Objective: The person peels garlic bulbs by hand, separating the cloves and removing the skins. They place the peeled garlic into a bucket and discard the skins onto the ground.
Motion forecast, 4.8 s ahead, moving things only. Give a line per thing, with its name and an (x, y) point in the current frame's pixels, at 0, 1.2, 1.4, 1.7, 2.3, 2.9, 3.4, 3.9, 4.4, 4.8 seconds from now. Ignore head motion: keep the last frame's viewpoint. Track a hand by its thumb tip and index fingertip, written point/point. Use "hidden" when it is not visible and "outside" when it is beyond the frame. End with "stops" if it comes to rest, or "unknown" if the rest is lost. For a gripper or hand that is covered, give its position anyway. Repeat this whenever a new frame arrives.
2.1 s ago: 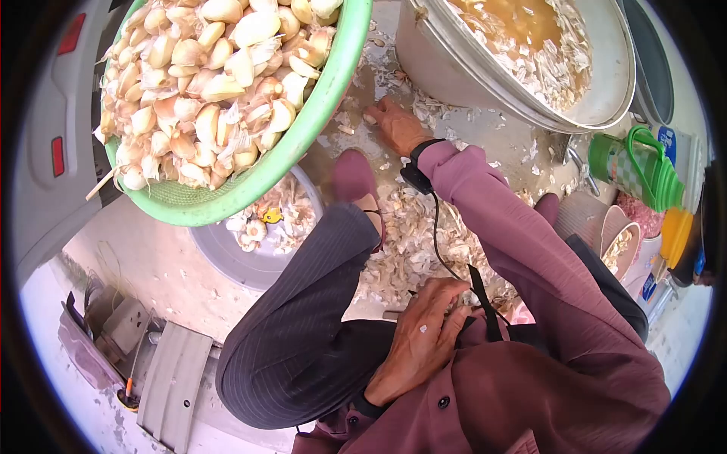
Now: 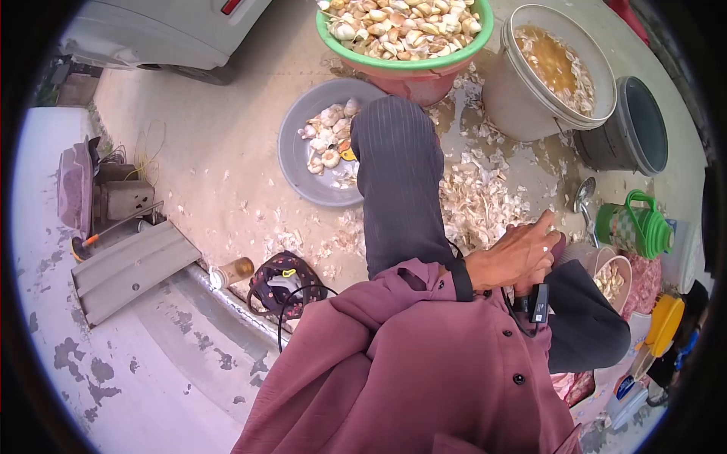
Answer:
white garlic bulb: hidden hidden (350, 173) (320, 112) (557, 204) (534, 233) (522, 237) (524, 238) stops
left hand: (546, 256)/(553, 243) (349, 153)/(347, 133) (356, 179)/(349, 164) (342, 116)/(328, 99) (559, 220)/(565, 182) (538, 251)/(541, 217) (523, 258)/(525, 224) (525, 259)/(532, 232) (534, 224)/(529, 215) (533, 239)/(533, 223)
right hand: (548, 269)/(538, 262) (542, 164)/(546, 159) (543, 181)/(543, 177) (533, 181)/(531, 176) (568, 210)/(570, 202) (547, 239)/(546, 237) (539, 241)/(538, 241) (537, 246)/(533, 246) (539, 241)/(534, 239) (539, 246)/(535, 239)

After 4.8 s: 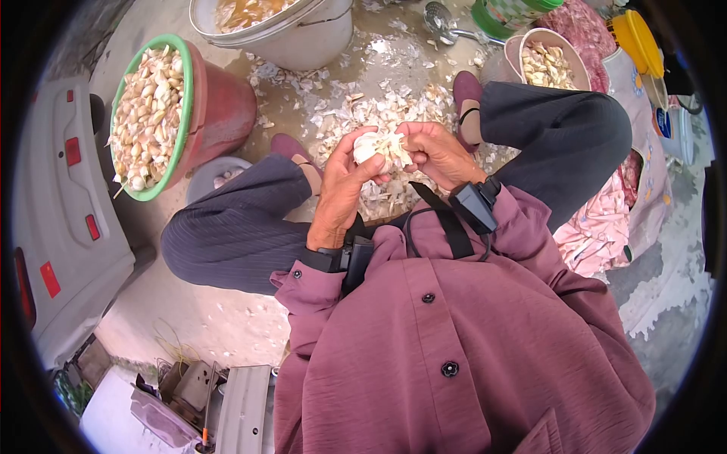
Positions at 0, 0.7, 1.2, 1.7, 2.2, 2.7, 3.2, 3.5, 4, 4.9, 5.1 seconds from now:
white garlic bulb: (379, 150) (366, 152) (377, 159) (373, 158) (378, 159) (375, 155) (392, 152) (393, 151) (394, 158) (373, 139) (368, 148)
left hand: (380, 153)/(375, 132) (390, 164)/(367, 127) (397, 169)/(376, 136) (390, 173)/(368, 143) (398, 169)/(372, 143) (387, 171)/(372, 133) (405, 167)/(378, 133) (395, 165)/(386, 127) (390, 157)/(379, 133) (377, 146)/(366, 119) (386, 160)/(360, 127)
right hand: (405, 143)/(395, 141) (390, 152)/(386, 131) (394, 148)/(393, 140) (401, 142)/(397, 130) (394, 143)/(398, 139) (384, 142)/(390, 136) (396, 121)/(392, 137) (393, 123)/(389, 135) (390, 130)/(388, 140) (398, 124)/(391, 125) (396, 134)/(396, 125)

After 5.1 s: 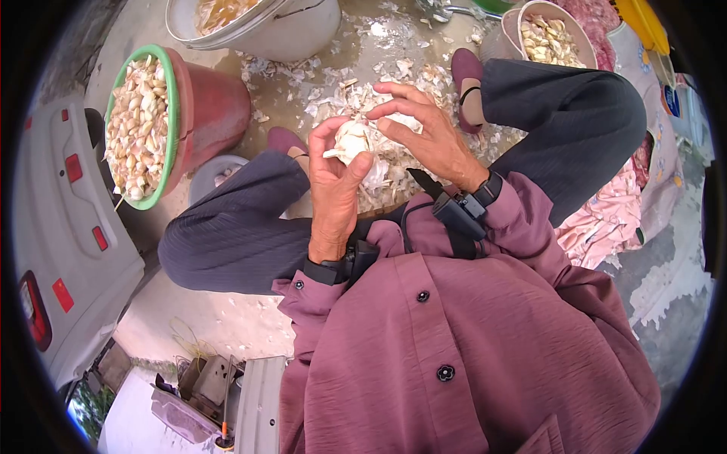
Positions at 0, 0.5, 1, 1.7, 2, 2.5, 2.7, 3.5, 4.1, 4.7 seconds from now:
white garlic bulb: (353, 142) (382, 170) (375, 171) (385, 171) (387, 177) (375, 189) (371, 197) (341, 190) (363, 176) (336, 181)
left hand: (372, 153)/(344, 119) (408, 178)/(369, 136) (416, 177)/(365, 126) (405, 172)/(376, 143) (408, 179)/(381, 150) (404, 195)/(376, 163) (401, 202)/(373, 171) (335, 171)/(340, 159) (399, 163)/(385, 157) (327, 159)/(341, 141)
right hand: (385, 123)/(385, 113) (373, 143)/(368, 142) (379, 138)/(365, 143) (378, 159)/(382, 148) (384, 161)/(376, 143) (380, 173)/(373, 152) (375, 182)/(370, 159) (401, 112)/(385, 151) (385, 136)/(382, 158) (437, 84)/(401, 101)

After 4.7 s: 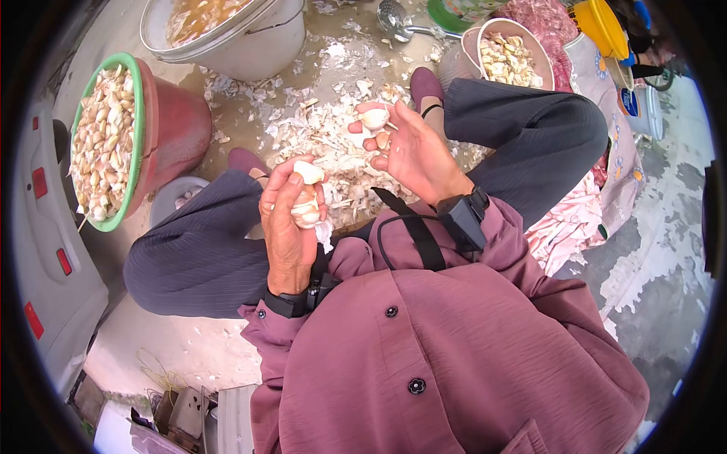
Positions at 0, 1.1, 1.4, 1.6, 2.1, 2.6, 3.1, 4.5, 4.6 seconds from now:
white garlic bulb: (304, 197) (327, 207) (349, 200) (349, 172) (314, 166) (322, 177) (325, 170) (350, 166) (355, 166)
left hand: (296, 175)/(308, 158) (319, 171)/(323, 168) (356, 165)/(354, 161) (370, 160)/(368, 149) (276, 148)/(307, 134) (289, 160)/(313, 142) (294, 159)/(324, 144) (371, 167)/(345, 141) (372, 164)/(343, 140)
right hand: (403, 100)/(367, 117) (566, 75)/(526, 55) (423, 115)/(388, 122) (389, 114)/(350, 134) (346, 140)/(345, 139) (349, 156)/(341, 153) (325, 184)/(341, 172) (352, 152)/(356, 150) (362, 140)/(360, 145)

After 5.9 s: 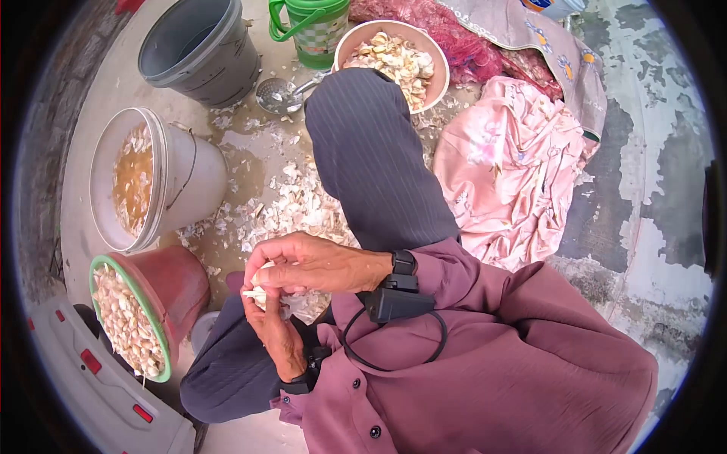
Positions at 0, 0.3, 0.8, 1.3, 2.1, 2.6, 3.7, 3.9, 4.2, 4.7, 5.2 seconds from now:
white garlic bulb: (260, 295) (271, 291) (289, 283) (287, 286) (273, 304) (256, 308) (282, 297) (279, 302) (283, 303) (260, 308) (249, 311)
left hand: (270, 288)/(261, 276) (291, 291)/(280, 279) (297, 274)/(284, 266) (301, 274)/(285, 261) (280, 303)/(261, 289) (271, 305)/(250, 296) (286, 297)/(262, 294) (285, 300)/(264, 295) (286, 303)/(267, 299) (266, 306)/(246, 296) (252, 303)/(245, 299)
right hand: (262, 281)/(256, 290) (295, 315)/(289, 317) (387, 209)/(372, 228) (366, 235)/(357, 253) (259, 299)/(282, 294) (256, 277)/(261, 277) (272, 277)/(277, 286) (271, 281)/(281, 290) (270, 282)/(272, 290) (269, 272)/(270, 288) (257, 220)/(252, 241)

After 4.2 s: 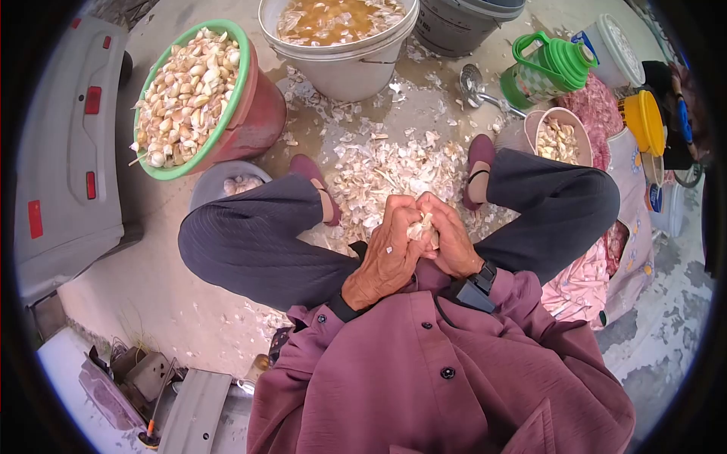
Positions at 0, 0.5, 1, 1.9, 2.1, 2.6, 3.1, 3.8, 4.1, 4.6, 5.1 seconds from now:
white garlic bulb: (421, 228) (393, 213) (358, 204) (393, 203) (395, 201) (401, 200) (392, 205) (376, 194) (383, 196) (389, 209) (390, 203)
left hand: (425, 230)/(416, 214) (408, 217)/(395, 193) (373, 201)/(367, 193) (401, 209)/(390, 186) (397, 206)/(401, 185) (406, 202)/(399, 173) (393, 203)/(399, 183) (379, 194)/(372, 178) (386, 201)/(379, 181) (390, 213)/(385, 198) (394, 209)/(392, 198)
right hand: (427, 204)/(420, 211) (434, 197)/(419, 208) (451, 155)/(424, 161) (404, 190)/(405, 193) (421, 188)/(415, 195) (412, 185)/(414, 192) (407, 200)/(408, 201) (395, 209)/(396, 204) (438, 192)/(426, 190) (401, 214)/(406, 204) (401, 208)/(404, 202)

